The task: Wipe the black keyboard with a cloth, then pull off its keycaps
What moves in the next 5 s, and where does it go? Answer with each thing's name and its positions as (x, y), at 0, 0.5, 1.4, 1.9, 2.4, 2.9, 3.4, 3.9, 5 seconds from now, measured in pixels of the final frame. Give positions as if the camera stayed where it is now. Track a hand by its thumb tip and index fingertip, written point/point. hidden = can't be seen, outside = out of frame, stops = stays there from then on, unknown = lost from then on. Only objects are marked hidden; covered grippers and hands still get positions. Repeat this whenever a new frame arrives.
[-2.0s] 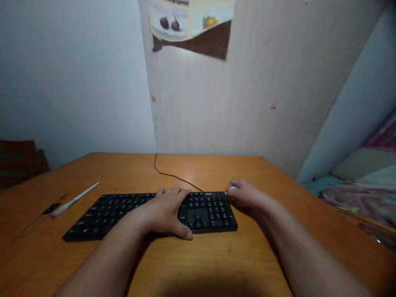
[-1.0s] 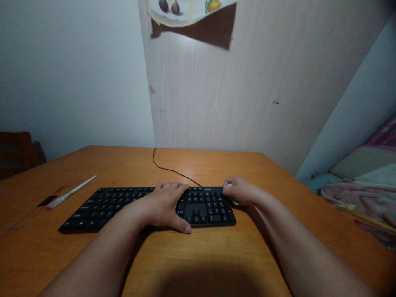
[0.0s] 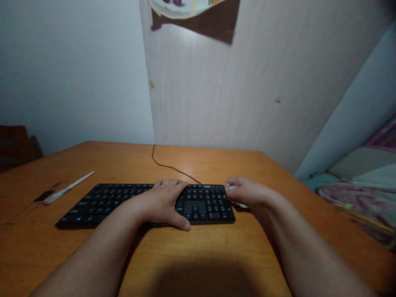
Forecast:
small white cloth: (232, 190) (231, 191) (232, 194) (230, 191) (218, 194) (213, 192) (217, 195) (213, 192) (232, 196)
left hand: (189, 230)/(191, 188) (189, 230)/(192, 188) (189, 230)/(191, 187) (192, 226)/(191, 185) (208, 192)/(206, 198) (202, 183)/(197, 195) (208, 193)/(206, 194) (204, 188)/(203, 198) (192, 227)/(194, 182)
right hand: (230, 200)/(228, 195) (230, 202)/(229, 197) (230, 204)/(230, 200) (224, 189)/(225, 187) (210, 189)/(213, 187) (206, 198)/(205, 194) (210, 187)/(211, 192) (207, 196)/(204, 193) (225, 195)/(224, 195)

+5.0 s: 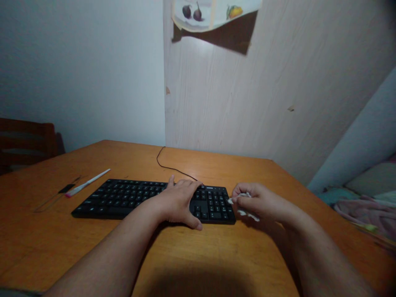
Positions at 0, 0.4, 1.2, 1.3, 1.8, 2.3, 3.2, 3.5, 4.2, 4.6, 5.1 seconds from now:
small white cloth: (243, 204) (240, 209) (239, 211) (238, 206) (236, 203) (238, 204) (233, 210) (234, 211) (230, 204) (232, 205) (235, 198)
right hand: (235, 202)/(234, 202) (234, 214)/(233, 211) (237, 219)/(234, 216) (236, 215)/(233, 211) (236, 213)/(234, 210) (235, 212)/(233, 211) (233, 217)/(231, 218) (234, 218)/(232, 219) (230, 209)/(229, 210) (232, 212)/(230, 212) (230, 201)/(230, 202)

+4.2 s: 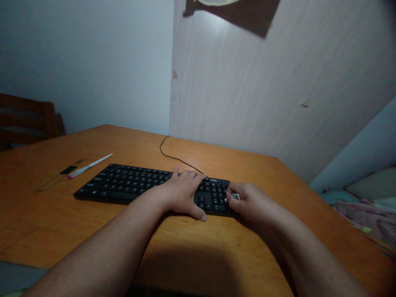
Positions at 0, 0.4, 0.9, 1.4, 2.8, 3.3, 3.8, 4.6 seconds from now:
small white cloth: (234, 197) (235, 198) (239, 192) (236, 196) (234, 189) (232, 188) (230, 187) (227, 185)
right hand: (233, 203)/(232, 204) (235, 205)/(233, 205) (234, 194)/(234, 196) (230, 197)/(229, 201) (231, 189)/(229, 191) (228, 191)/(228, 194) unknown

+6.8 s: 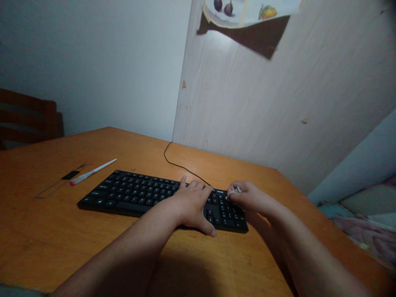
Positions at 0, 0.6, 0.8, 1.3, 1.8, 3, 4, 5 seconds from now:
small white cloth: (236, 190) (232, 194) (233, 196) (234, 196) (234, 201) (235, 208) (236, 215) (230, 209)
right hand: (231, 198)/(230, 198) (232, 203)/(229, 202) (232, 204)/(229, 204) (233, 204)/(231, 203) (235, 210)/(230, 209) (238, 217)/(234, 215) (238, 223)/(233, 223) (232, 216)/(226, 215)

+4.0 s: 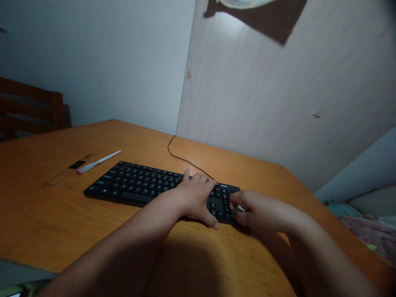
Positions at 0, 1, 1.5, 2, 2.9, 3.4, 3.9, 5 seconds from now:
small white cloth: (239, 209) (233, 203) (233, 196) (231, 194) (231, 189) (232, 184) (232, 184) (228, 209)
right hand: (241, 217)/(236, 217) (235, 210)/(229, 209) (233, 202)/(230, 200) (232, 201)/(229, 199) (228, 194)/(227, 194) (227, 189)/(227, 190) (225, 186)/(226, 188) (229, 212)/(230, 214)

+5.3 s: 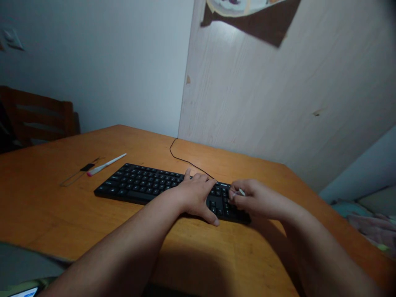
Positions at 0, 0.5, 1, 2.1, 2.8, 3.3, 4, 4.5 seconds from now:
small white cloth: (240, 193) (242, 192) (239, 189) (237, 186) (225, 185) (226, 185) (224, 190) (223, 186)
left hand: (218, 223)/(219, 186) (224, 226)/(222, 185) (231, 180)/(221, 195) (225, 182)/(220, 187) (206, 177)/(206, 176) (206, 182)/(206, 179) (207, 184)/(206, 184) (208, 184)/(206, 184)
right hand: (236, 202)/(235, 204) (236, 188)/(235, 186) (230, 181)/(231, 181) (229, 186)/(230, 185) (225, 186)/(223, 185) (225, 186)/(223, 186) (225, 190)/(222, 193) (226, 189)/(222, 190)

